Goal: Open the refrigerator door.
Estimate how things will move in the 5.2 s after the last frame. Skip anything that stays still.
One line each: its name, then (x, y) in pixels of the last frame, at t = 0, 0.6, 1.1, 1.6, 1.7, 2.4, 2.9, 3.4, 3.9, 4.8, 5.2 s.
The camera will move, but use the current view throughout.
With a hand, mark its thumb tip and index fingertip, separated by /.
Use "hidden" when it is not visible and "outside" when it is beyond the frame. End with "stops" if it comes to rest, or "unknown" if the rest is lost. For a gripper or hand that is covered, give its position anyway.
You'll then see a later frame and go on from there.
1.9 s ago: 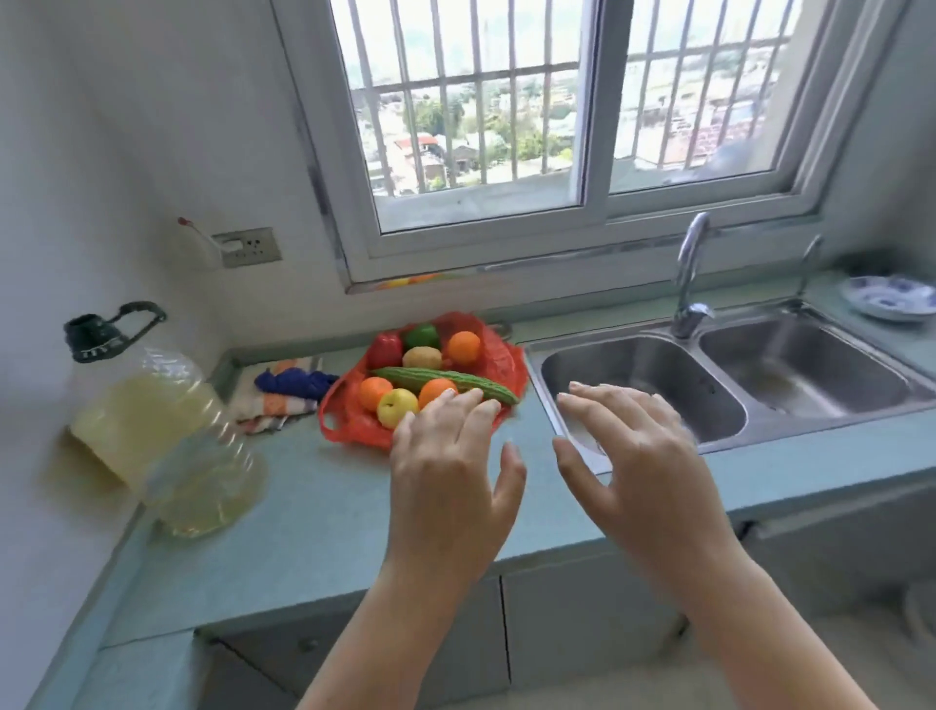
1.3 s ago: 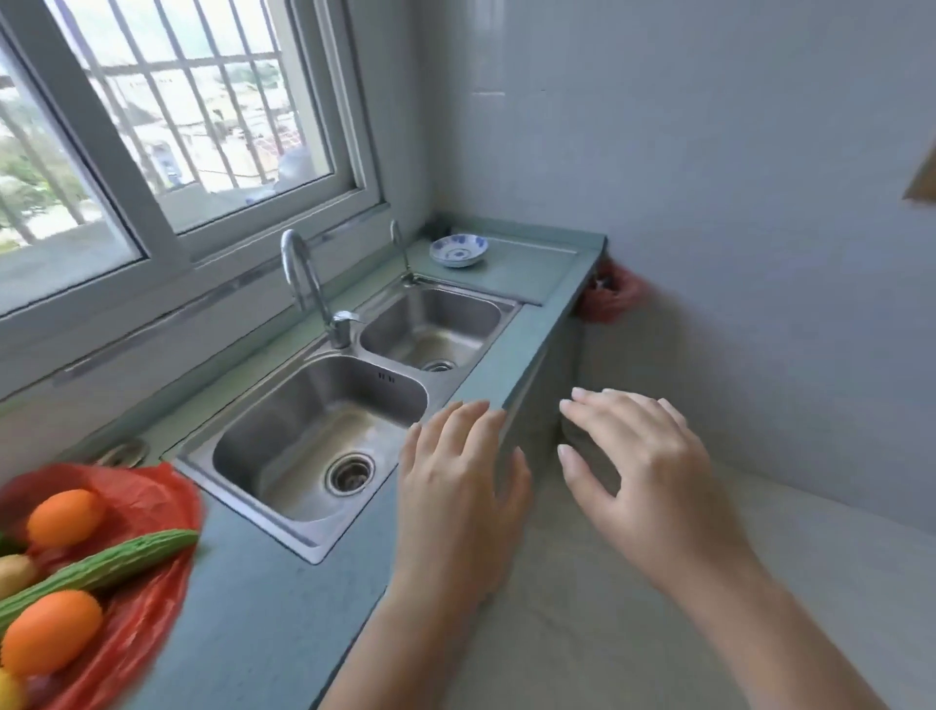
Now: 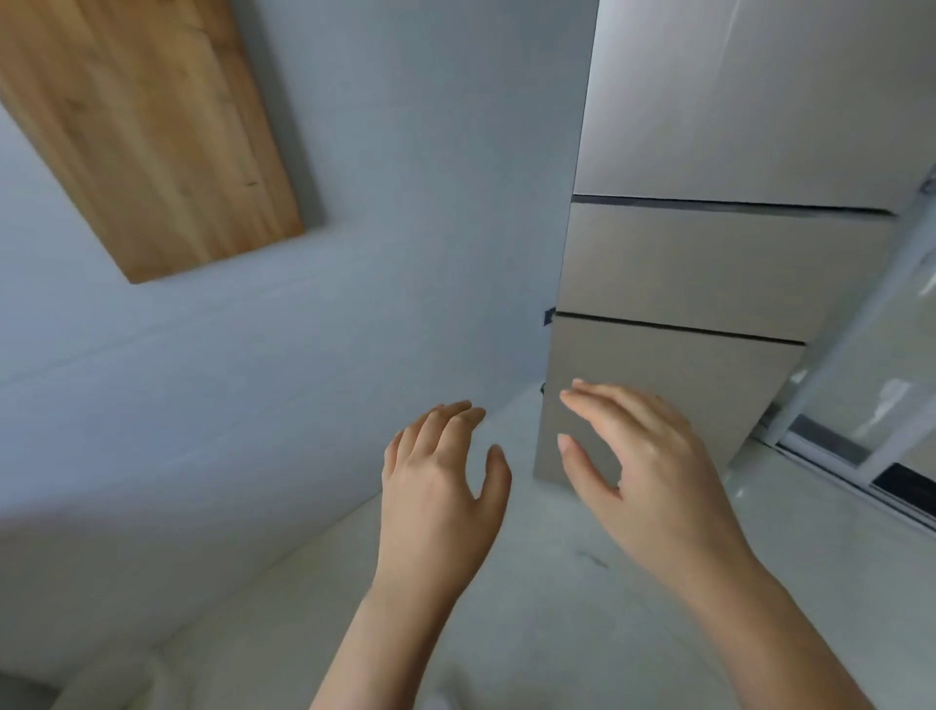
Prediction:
upper refrigerator door: (760, 95) (760, 95) (760, 95) (722, 37) (726, 31) (730, 26) (703, 55) (803, 46) (834, 19) outside outside
left hand: (493, 444)/(482, 416) (488, 256)/(492, 238) (568, 164)/(572, 148) (590, 135)/(587, 119) (592, 133)/(590, 116) (590, 148)/(592, 127) (614, 190)/(614, 150) (669, 224)/(697, 190) (653, 193)/(682, 177) (875, 199)/(914, 179) outside
right hand: (570, 429)/(567, 397) (538, 234)/(546, 227) (601, 178)/(604, 176) (601, 154)/(603, 152) (602, 152)/(603, 150) (608, 160)/(619, 152) (619, 206)/(639, 194) (678, 238)/(713, 232) (684, 188)/(723, 174) (909, 224)/outside outside

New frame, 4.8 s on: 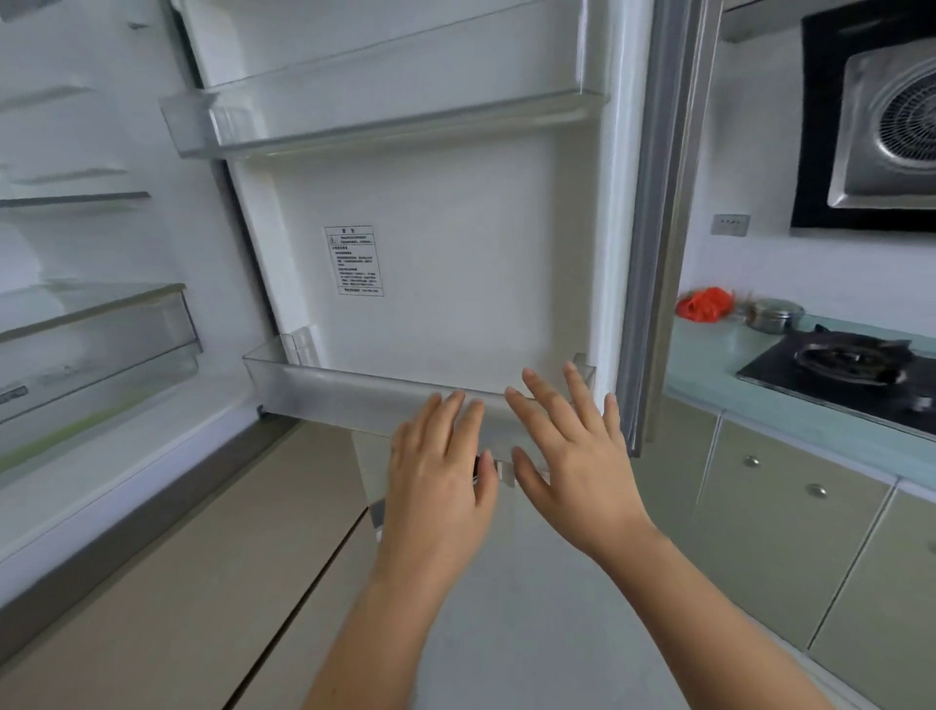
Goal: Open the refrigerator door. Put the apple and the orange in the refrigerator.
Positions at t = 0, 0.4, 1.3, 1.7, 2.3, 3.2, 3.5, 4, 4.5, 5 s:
upper refrigerator door: (446, 220) (443, 189) (460, 222) stops
left hand: (483, 446)/(472, 405) (530, 373)/(526, 344) (605, 341)/(607, 323) (808, 421)/(824, 402) outside unknown
right hand: (518, 445)/(512, 391) (565, 373)/(569, 338) (639, 339)/(644, 324) (868, 440)/(894, 431) outside unknown

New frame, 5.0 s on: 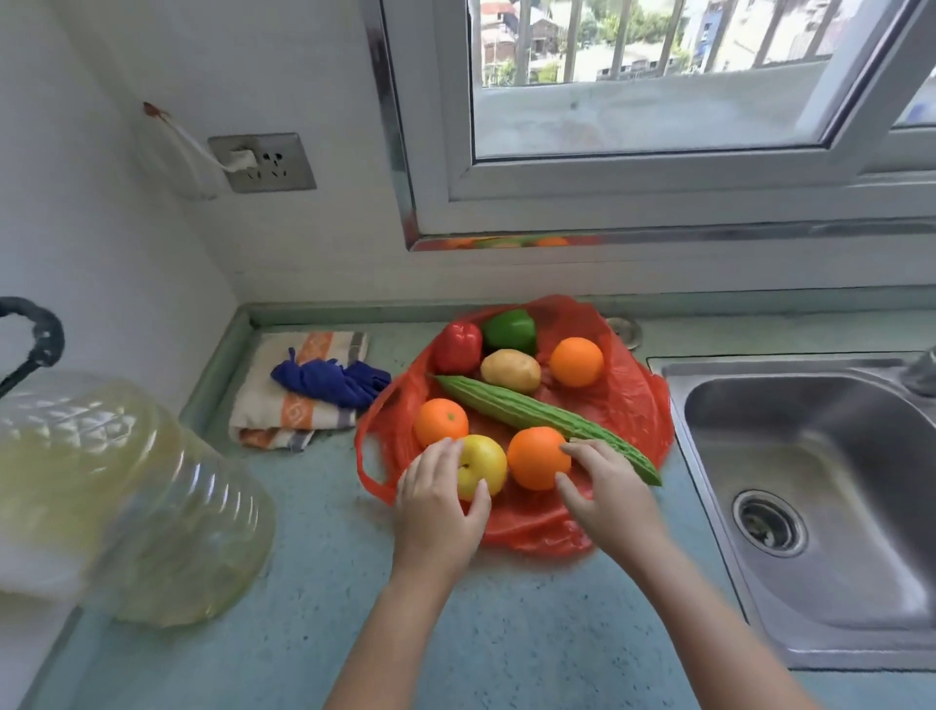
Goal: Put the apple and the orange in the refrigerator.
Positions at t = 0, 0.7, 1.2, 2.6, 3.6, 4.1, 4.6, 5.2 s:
left hand: (483, 480)/(462, 449) (492, 493)/(459, 432) (499, 483)/(468, 418) unknown
right hand: (556, 469)/(559, 437) (519, 446)/(551, 419) (524, 454)/(562, 421) unknown

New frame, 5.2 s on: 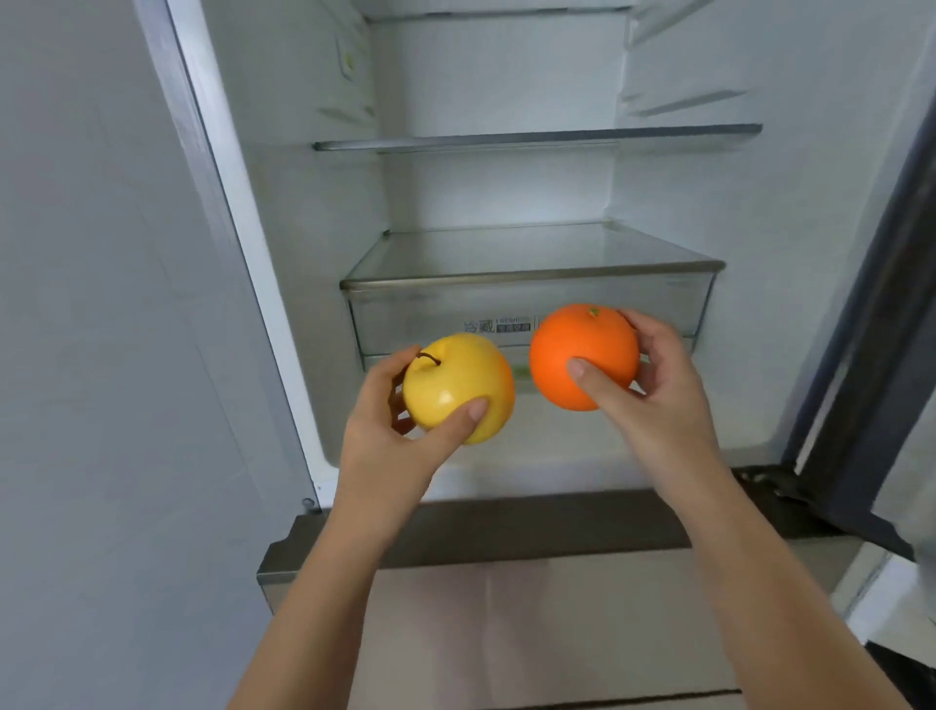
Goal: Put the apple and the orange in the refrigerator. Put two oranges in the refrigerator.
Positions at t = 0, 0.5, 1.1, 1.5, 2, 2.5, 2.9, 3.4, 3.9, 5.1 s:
yellow apple: (458, 388) (463, 227) (475, 212) (477, 213) (476, 217) (476, 216) (477, 217) (477, 217) (477, 217) hidden
orange: (584, 357) (551, 225) (538, 206) (533, 214) (539, 212) (536, 211) (539, 209) (539, 209) (539, 209) hidden
left hand: (488, 413)/(434, 347) (490, 236)/(444, 202) (499, 205)/(465, 196) (492, 211)/(468, 194) (486, 223)/(470, 187) (488, 227)/(464, 184) (485, 214)/(452, 177) (453, 238)/(429, 212) (378, 325)/(362, 304) unknown
right hand: (572, 363)/(619, 303) (536, 235)/(571, 186) (533, 205)/(542, 179) (532, 213)/(541, 189) (534, 213)/(544, 185) (536, 214)/(547, 183) (551, 184)/(562, 176) (508, 221)/(515, 204) (417, 301)/(415, 285) unknown

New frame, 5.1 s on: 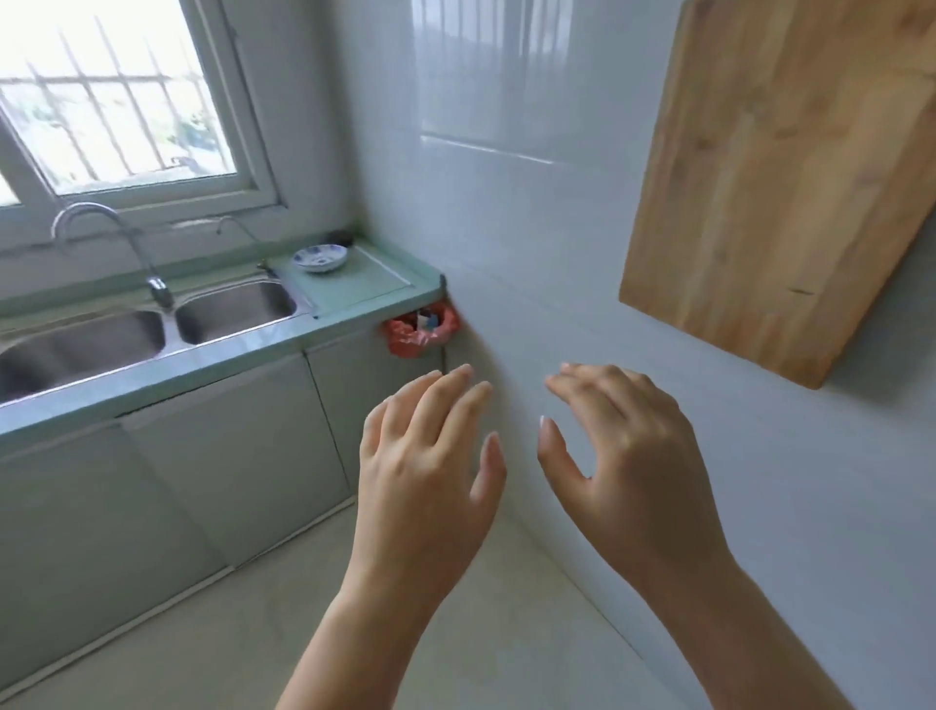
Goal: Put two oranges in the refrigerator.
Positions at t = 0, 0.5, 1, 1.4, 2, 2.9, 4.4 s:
left hand: (488, 431)/(481, 390) (267, 309)/(252, 290) (28, 361)/(11, 348) outside outside outside outside
right hand: (554, 412)/(555, 378) (314, 292)/(313, 279) (85, 330)/(85, 322) outside outside outside outside

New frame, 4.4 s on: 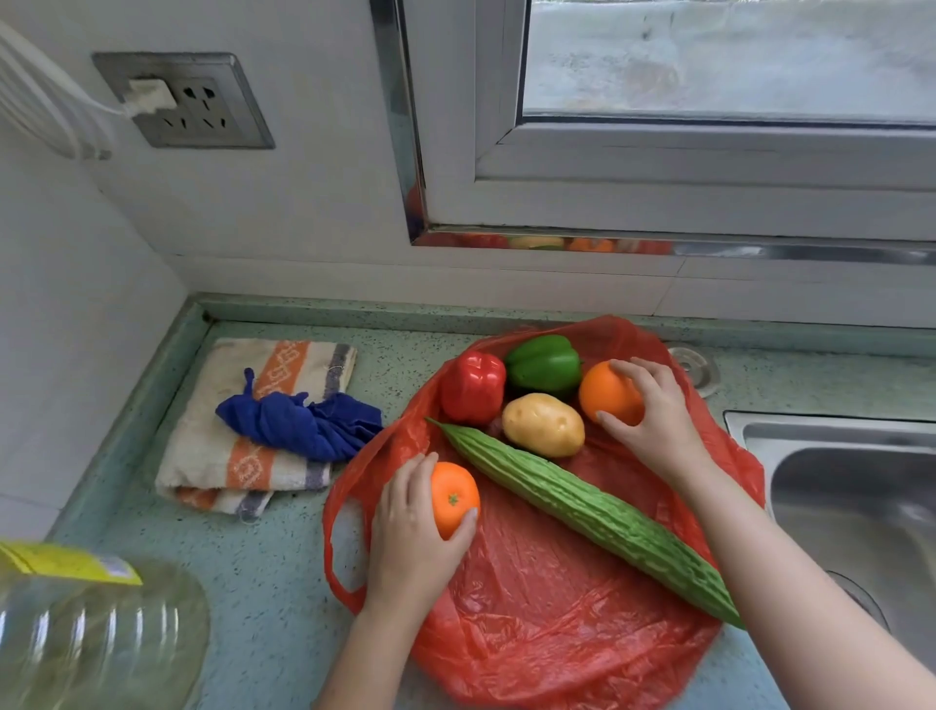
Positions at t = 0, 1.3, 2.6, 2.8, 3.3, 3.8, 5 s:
orange: (446, 499) outside hidden hidden hidden hidden hidden
orange: (611, 394) outside hidden hidden hidden hidden hidden
left hand: (475, 505)/(432, 445) outside/(695, 699) unknown
right hand: (598, 416)/(609, 362) outside unknown

